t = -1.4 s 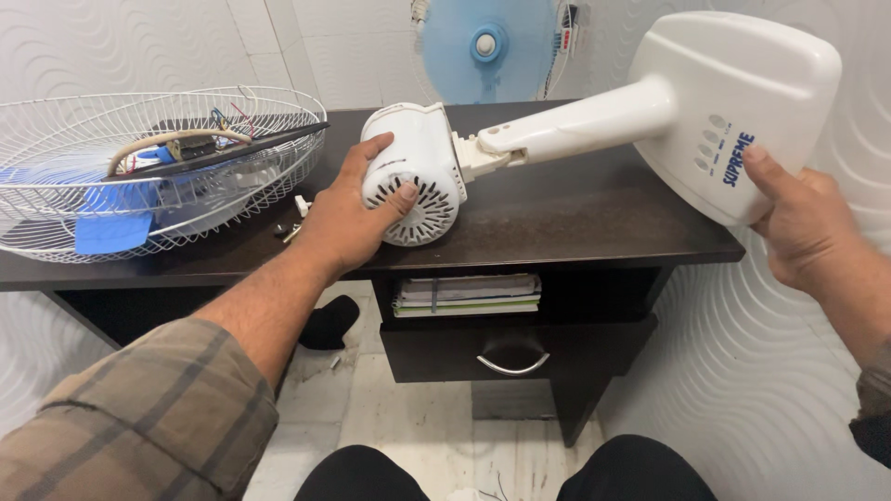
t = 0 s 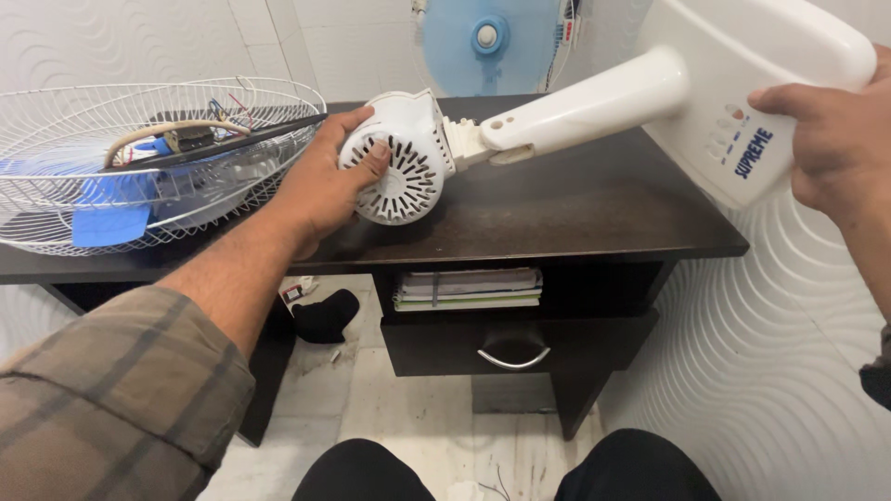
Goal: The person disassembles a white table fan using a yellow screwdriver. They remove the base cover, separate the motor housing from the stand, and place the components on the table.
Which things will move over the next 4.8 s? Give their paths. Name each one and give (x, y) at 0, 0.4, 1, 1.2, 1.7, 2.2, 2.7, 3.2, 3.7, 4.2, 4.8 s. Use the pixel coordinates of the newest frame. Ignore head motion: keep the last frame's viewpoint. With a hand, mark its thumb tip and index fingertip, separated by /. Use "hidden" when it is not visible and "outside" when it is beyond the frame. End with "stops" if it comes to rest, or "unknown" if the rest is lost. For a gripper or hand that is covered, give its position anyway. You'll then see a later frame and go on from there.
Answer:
white table fan body with motor, stand and base: (596, 104) (598, 101) (597, 104) (602, 110) (604, 120) (590, 97) (603, 93) (614, 106) (616, 115) (600, 115) (601, 114)
left hand: (389, 147)/(372, 115) (389, 141)/(374, 115) (400, 154)/(385, 115) (406, 160)/(386, 119) (426, 175)/(396, 125) (424, 175)/(386, 126) (424, 173)/(388, 123) (418, 174)/(386, 122) (407, 142)/(399, 125) (421, 142)/(415, 179) (423, 137)/(425, 188)
right hand: (761, 92)/(801, 48) (754, 94)/(790, 51) (768, 104)/(773, 57) (768, 98)/(774, 59) (757, 73)/(776, 51) (733, 104)/(746, 75) (756, 123)/(772, 92) (797, 124)/(797, 75) (796, 85)/(809, 50) (754, 96)/(767, 54) (720, 203)/(733, 149)

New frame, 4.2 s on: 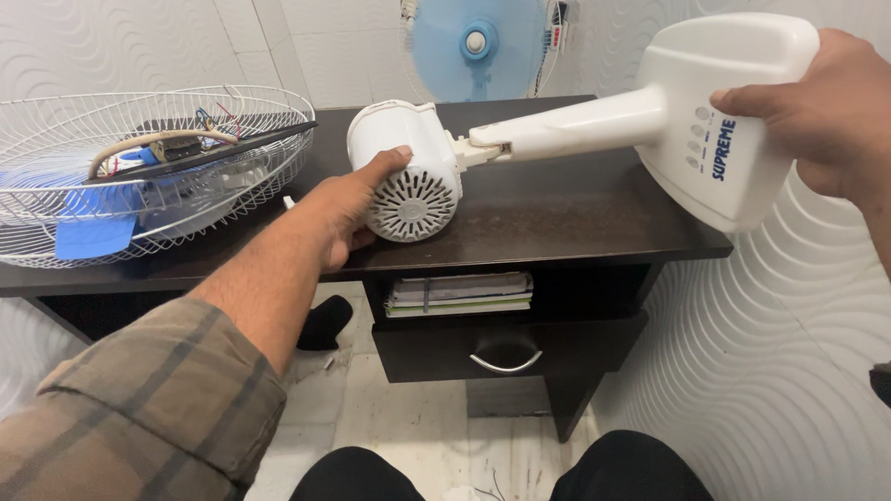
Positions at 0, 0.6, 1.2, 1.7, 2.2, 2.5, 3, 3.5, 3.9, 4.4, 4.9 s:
white table fan body with motor, stand and base: (578, 127) (579, 125) (588, 123) (597, 113) (586, 110) (570, 108) (566, 113) (563, 112) (563, 109) (563, 113) (573, 108)
left hand: (405, 155)/(401, 190) (407, 150)/(411, 200) (414, 158)/(409, 196) (421, 191)/(395, 176) (416, 215)/(351, 167) (408, 232)/(339, 172) (400, 225)/(345, 164) (404, 221)/(336, 161) (404, 215)/(332, 155) (423, 185)/(310, 131) (409, 196)/(311, 137)
right hand: (722, 106)/(733, 67) (696, 209)/(706, 157) (728, 133)/(740, 90) (761, 102)/(748, 60) (715, 169)/(717, 130) (692, 193)/(694, 148) (709, 192)/(700, 150) (695, 184)/(691, 142) (742, 103)/(739, 96) (723, 93)/(829, 52) (534, 156)/(531, 149)

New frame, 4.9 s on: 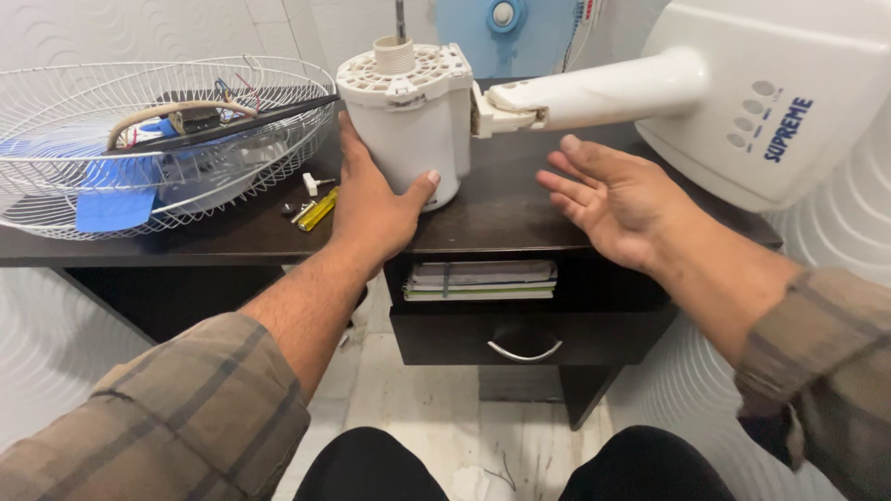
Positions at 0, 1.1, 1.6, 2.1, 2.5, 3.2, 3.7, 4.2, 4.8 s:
white table fan body with motor, stand and base: (613, 93) (620, 103) (622, 95) (627, 98) (627, 99) (632, 98) (633, 102) (645, 109) (645, 115)
left hand: (433, 181)/(334, 115) (443, 190)/(357, 112) (438, 188)/(357, 102) (443, 185)/(358, 105) (452, 188)/(363, 107) (452, 186)/(380, 117) (449, 187)/(376, 122) (445, 190)/(380, 117) (502, 149)/(501, 72)
right hand: (568, 143)/(563, 137) (599, 80)/(532, 94) (597, 70)/(568, 89) (598, 70)/(565, 91) (646, 77)/(604, 98) (635, 94)/(617, 96) (630, 88)/(621, 93) (636, 101)/(622, 89) (634, 112)/(624, 102)

